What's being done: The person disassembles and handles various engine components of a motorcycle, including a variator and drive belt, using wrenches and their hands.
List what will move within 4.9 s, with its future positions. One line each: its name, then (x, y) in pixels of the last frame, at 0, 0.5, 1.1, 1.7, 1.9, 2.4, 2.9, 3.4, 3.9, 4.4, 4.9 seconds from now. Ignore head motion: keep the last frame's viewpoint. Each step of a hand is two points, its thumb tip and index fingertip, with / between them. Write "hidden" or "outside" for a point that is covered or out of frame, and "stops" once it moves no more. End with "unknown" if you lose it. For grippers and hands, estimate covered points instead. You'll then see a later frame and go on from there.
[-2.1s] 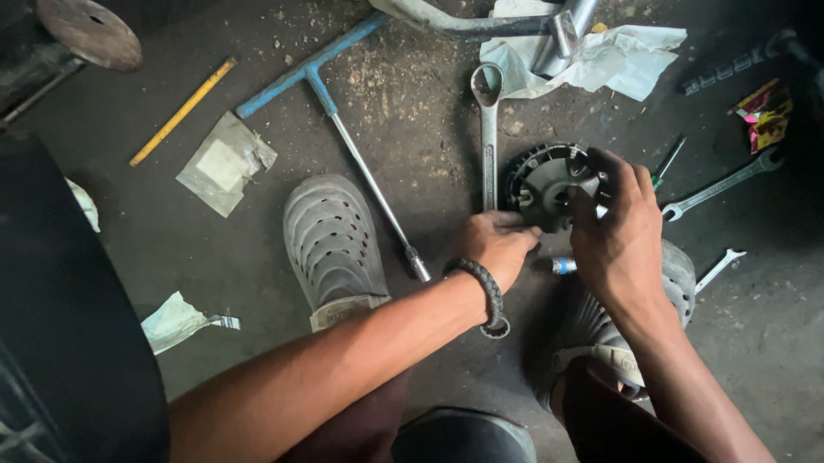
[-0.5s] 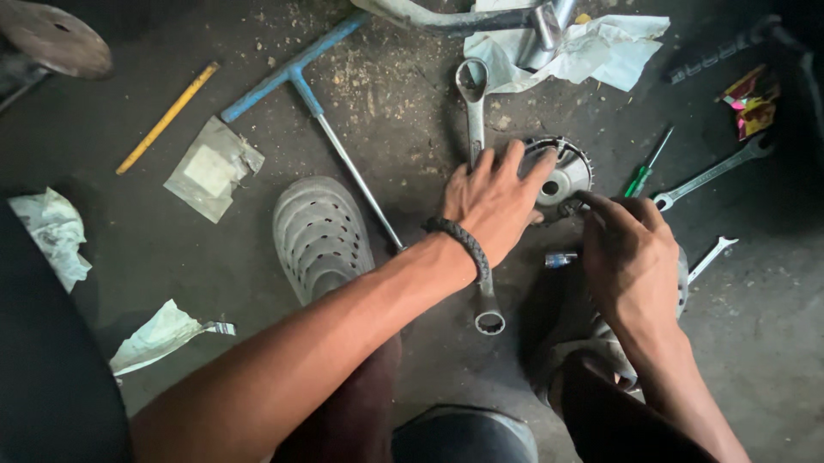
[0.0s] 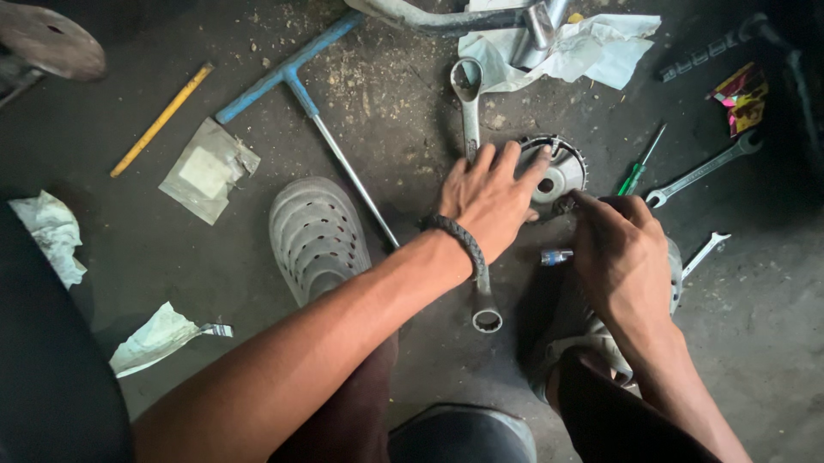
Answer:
round metal variator pulley: (546, 177) (547, 183) (540, 190) (540, 191) (538, 190) (545, 192) (551, 204) (538, 227) (534, 225) (529, 226) (540, 230)
left hand: (532, 212)/(544, 151) (511, 219)/(529, 141) (503, 219)/(514, 155) (501, 220)/(507, 164) (502, 219)/(505, 162) (527, 213)/(510, 157) (526, 226)/(522, 171) (523, 240)/(512, 204) (512, 217)/(507, 198) (507, 206)/(503, 200) (512, 205)/(507, 183)
right hand: (582, 221)/(575, 195) (544, 228)/(567, 182) (534, 225)/(553, 177) (535, 224)/(551, 172) (531, 223)/(548, 176) (532, 227)/(593, 158) (537, 240)/(583, 182) (558, 229)/(563, 214) (557, 230)/(556, 211) (554, 233)/(554, 216) (582, 264)/(556, 212)

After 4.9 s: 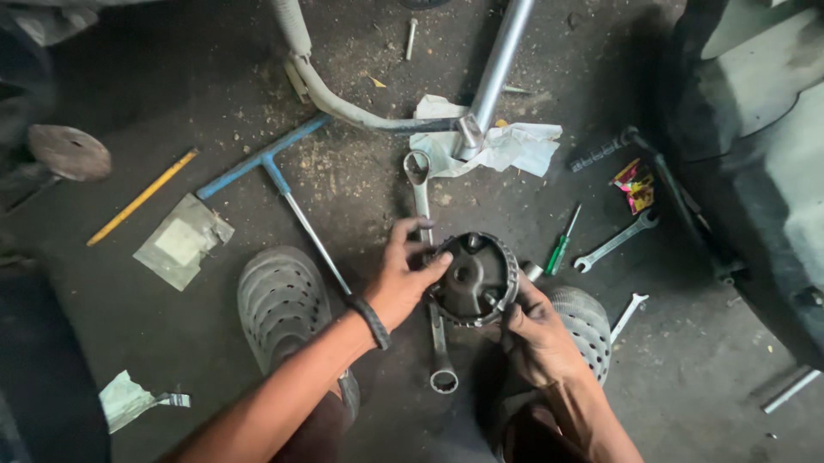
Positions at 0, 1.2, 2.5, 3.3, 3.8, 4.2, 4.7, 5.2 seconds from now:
round metal variator pulley: (472, 279) (463, 272) (482, 278) (477, 311) (484, 320) (487, 313) (409, 205) (395, 189)
left hand: (448, 259)/(442, 240) (452, 270)/(465, 275) (456, 281)/(461, 255) (448, 320)/(472, 258) (412, 310)/(477, 261) (419, 315)/(464, 280) (415, 262)/(389, 180) (398, 243)/(374, 179)
right hand: (507, 306)/(486, 262) (495, 282)/(514, 259) (500, 313)/(517, 276) (513, 321)/(520, 312) (523, 346)/(531, 316) (539, 331)/(544, 294) (447, 233)/(451, 188) (430, 221)/(447, 167)

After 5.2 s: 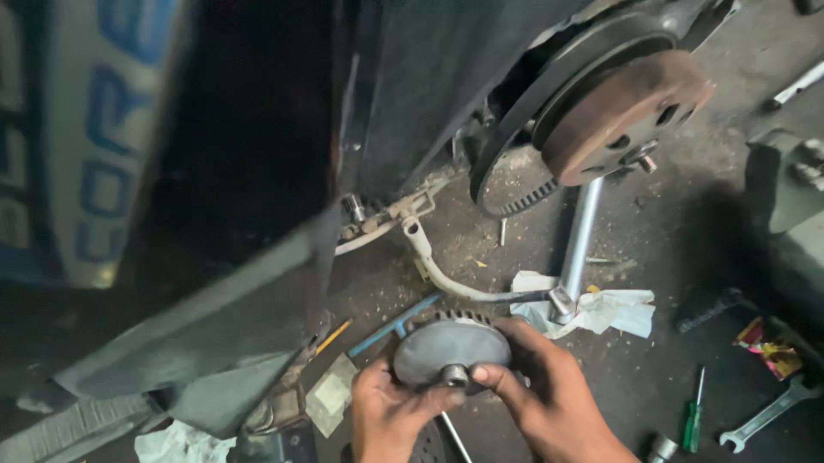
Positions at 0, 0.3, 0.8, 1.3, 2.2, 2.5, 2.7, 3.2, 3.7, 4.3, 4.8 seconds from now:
round metal variator pulley: (452, 351) (410, 295) (372, 227) (361, 195) (354, 196) (360, 195) (368, 191) (398, 191) hidden hidden hidden
left hand: (457, 391)/(438, 344) (412, 331)/(406, 305) (367, 265)/(345, 225) (369, 234)/(354, 205) (352, 255)/(349, 237) (353, 246)/(359, 218) (354, 242)/(359, 214) (363, 234)/(365, 209) (384, 222)/(397, 215) (355, 226)/(381, 218) (345, 237)/(369, 212)
right hand: (478, 374)/(487, 333) (440, 309)/(441, 267) (381, 239)/(371, 182) (373, 204)/(366, 152) (375, 202)/(366, 150) (374, 233)/(379, 170) (376, 248)/(369, 162) (437, 190)/(403, 162) (419, 200)/(425, 160) (400, 223)/(422, 158) (385, 222)/(383, 204)

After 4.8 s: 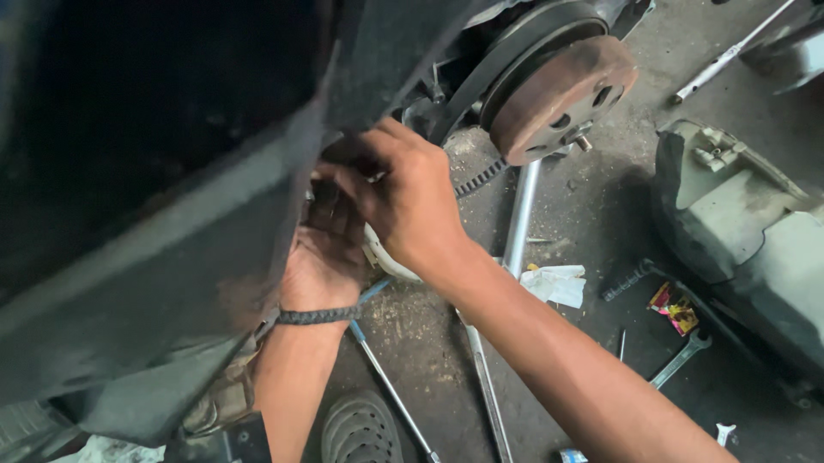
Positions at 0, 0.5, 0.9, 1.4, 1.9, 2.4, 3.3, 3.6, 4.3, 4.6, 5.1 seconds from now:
round metal variator pulley: hidden (278, 133) (266, 132) (288, 131) (280, 128) (278, 129) (270, 134) (274, 134) (274, 141) (277, 146) (276, 171)
long double-ended ring wrench: (491, 396) (491, 396) (471, 379) (463, 253) (430, 235) (414, 241) (399, 247) (398, 247) (437, 265) (483, 370) (467, 433)
left hand: (290, 195)/(317, 171) (269, 180)/(305, 163) (271, 173)/(306, 163) (281, 172)/(315, 157) (249, 173)/(312, 152) (247, 177)/(308, 153) (250, 177)/(305, 155) (245, 181)/(302, 155) (262, 182)/(318, 173) (276, 185)/(310, 178) (264, 192)/(305, 184)
right hand: (335, 172)/(333, 151) (424, 267)/(448, 264) (464, 384)/(481, 374) (446, 276)/(440, 246) (420, 249)/(412, 224) (415, 255)/(408, 227) (411, 265)/(401, 234) (415, 264)/(404, 230) (434, 290)/(436, 267) (485, 358)/(477, 364) (470, 436)/(477, 427)

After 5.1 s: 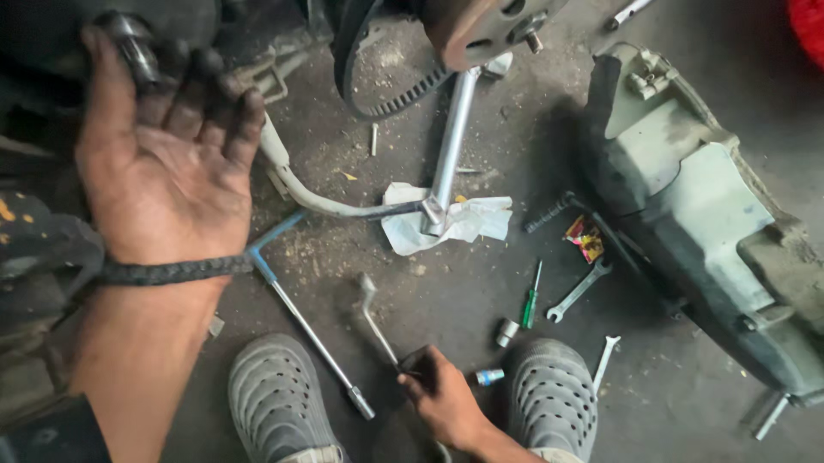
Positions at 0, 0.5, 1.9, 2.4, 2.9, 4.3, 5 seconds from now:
long double-ended ring wrench: (403, 373) (379, 380) (379, 380) (379, 380) (379, 380) (379, 380) (483, 371)
left hand: (85, 51)/(173, 56) (79, 50)/(157, 29) unknown
right hand: (406, 376)/(414, 366) (493, 400)/(483, 350) unknown

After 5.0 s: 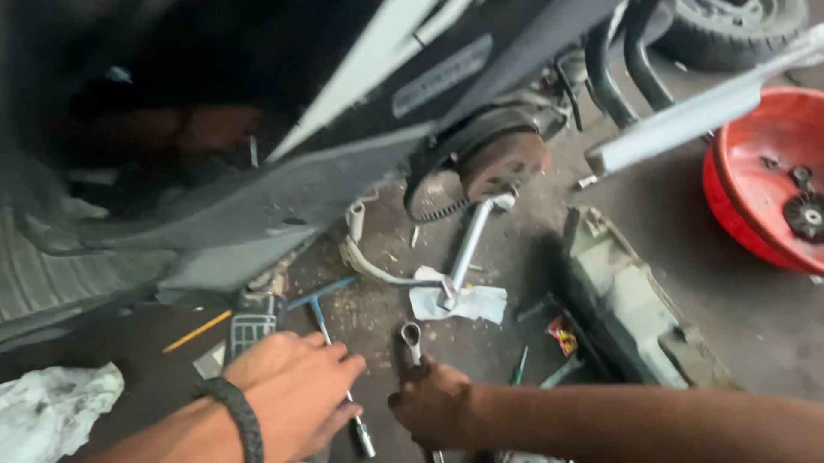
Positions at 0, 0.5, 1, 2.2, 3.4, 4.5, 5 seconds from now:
long double-ended ring wrench: (422, 399) (436, 416) stops
rusty round clutch bell: (505, 167) (505, 167) (501, 181) (506, 183) (506, 182) (493, 187) (495, 183)
left hand: (349, 424)/(342, 384) (354, 411)/(352, 371) (357, 409)/(355, 370) (359, 411)/(358, 369) (358, 406)/(355, 368) (354, 403)/(352, 362) (352, 408)/(349, 368)
right hand: (425, 422)/(420, 402) (471, 276)/(490, 217) (494, 248)/(488, 204) (497, 243)/(507, 185) (531, 228)/(528, 179) (494, 234)/(503, 190) (501, 243)/(495, 199)

